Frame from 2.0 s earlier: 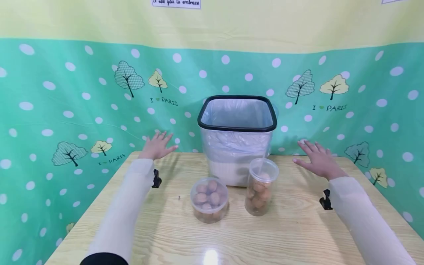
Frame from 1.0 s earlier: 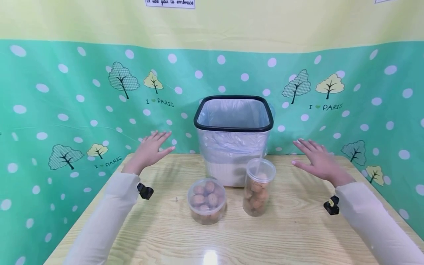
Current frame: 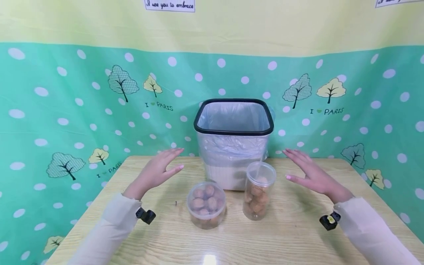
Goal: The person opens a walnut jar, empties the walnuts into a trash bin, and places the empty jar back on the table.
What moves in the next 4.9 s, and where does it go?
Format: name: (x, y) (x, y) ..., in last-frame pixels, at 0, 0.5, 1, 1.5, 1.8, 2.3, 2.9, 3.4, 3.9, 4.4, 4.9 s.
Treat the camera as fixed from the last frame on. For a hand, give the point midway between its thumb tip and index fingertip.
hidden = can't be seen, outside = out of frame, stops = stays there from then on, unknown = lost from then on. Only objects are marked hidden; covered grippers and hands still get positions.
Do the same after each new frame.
left hand: (179, 159) (191, 170) (209, 175) (232, 177) (244, 177) (256, 172) (262, 172) (266, 174) (268, 174) (266, 178) (261, 174)
right hand: (284, 164) (286, 173) (283, 174) (274, 179) (270, 188) (264, 193) (258, 197) (257, 199) (255, 205) (252, 212) (248, 207)

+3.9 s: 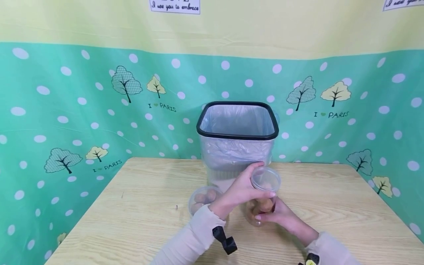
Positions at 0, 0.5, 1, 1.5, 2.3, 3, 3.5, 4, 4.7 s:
tall clear walnut jar: (262, 201) (260, 203) (256, 203) (254, 203) (251, 196) (249, 210) (248, 214) (248, 208) (249, 205)
clear round jar lid: (266, 180) (262, 182) (258, 180) (253, 179) (247, 176) (244, 188) (240, 191) (239, 186) (239, 186)
left hand: (268, 178) (266, 182) (261, 179) (256, 178) (251, 174) (241, 187) (236, 187) (237, 187) (231, 183)
right hand: (255, 208) (251, 215) (248, 210) (248, 209) (244, 202) (245, 215) (244, 221) (243, 216) (246, 213)

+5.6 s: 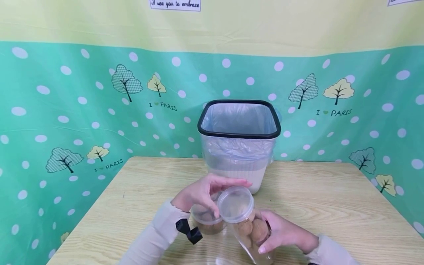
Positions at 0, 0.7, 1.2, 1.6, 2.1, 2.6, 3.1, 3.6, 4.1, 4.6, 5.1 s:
tall clear walnut jar: (248, 227) (251, 209) (254, 198) (252, 195) (251, 197) (249, 199) (250, 201) (252, 198) (252, 196) (254, 199) (251, 208)
clear round jar lid: (235, 205) (238, 190) (240, 186) (238, 183) (236, 186) (233, 189) (234, 193) (236, 189) (236, 187) (237, 189) (235, 200)
left hand: (231, 200) (237, 188) (238, 184) (236, 180) (233, 180) (231, 191) (232, 194) (235, 190) (234, 186) (232, 188) (228, 202)
right hand: (247, 236) (250, 218) (254, 208) (253, 203) (253, 204) (251, 207) (252, 210) (253, 207) (255, 204) (256, 206) (253, 218)

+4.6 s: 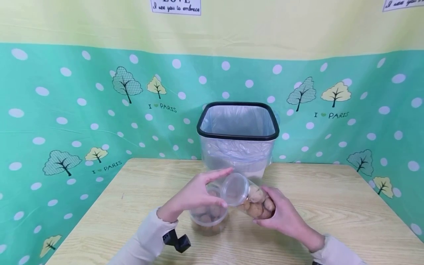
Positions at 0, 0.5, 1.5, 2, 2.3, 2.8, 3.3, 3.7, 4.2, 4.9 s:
tall clear walnut jar: (250, 199) (248, 208) (246, 213) (247, 206) (248, 202) (249, 199) (251, 199) (248, 208) (248, 207) (248, 201)
clear round jar lid: (235, 189) (231, 200) (228, 205) (229, 198) (230, 194) (231, 190) (234, 190) (230, 199) (229, 198) (231, 192)
left hand: (228, 188) (224, 201) (225, 204) (228, 197) (229, 192) (229, 187) (227, 189) (226, 200) (227, 200) (229, 193)
right hand: (252, 206) (249, 217) (248, 221) (249, 216) (250, 213) (254, 207) (254, 209) (251, 217) (250, 216) (250, 211)

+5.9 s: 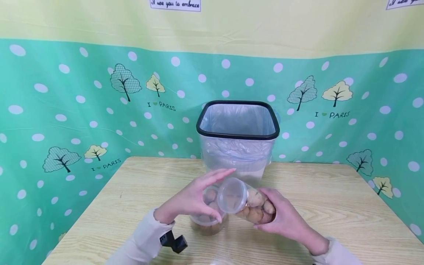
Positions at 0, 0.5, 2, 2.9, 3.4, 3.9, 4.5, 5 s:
tall clear walnut jar: (249, 203) (248, 209) (249, 200) (259, 197) (267, 194) (274, 192) (285, 189) (291, 187)
clear round jar lid: (232, 195) (230, 203) (230, 190) (226, 188) (231, 196) (236, 208) (246, 228) (247, 246)
left hand: (226, 197) (227, 206) (227, 190) (224, 188) (229, 195) (237, 208) (247, 229) (248, 248)
right hand: (252, 211) (250, 216) (249, 209) (261, 204) (269, 203) (275, 201) (287, 199) (294, 197)

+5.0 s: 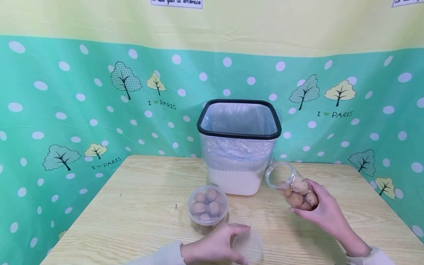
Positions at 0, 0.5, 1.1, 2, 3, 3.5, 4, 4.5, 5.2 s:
tall clear walnut jar: (292, 187) (297, 185) (303, 180) (311, 160) (315, 135) (312, 121) (299, 113) (287, 108) (279, 102)
left hand: (248, 248) (246, 246) (247, 244) (216, 173) (198, 128) (203, 114) (210, 114) stops
right hand: (295, 197) (300, 196) (307, 191) (313, 173) (320, 150) (318, 136) (306, 128) (296, 120) (291, 111)

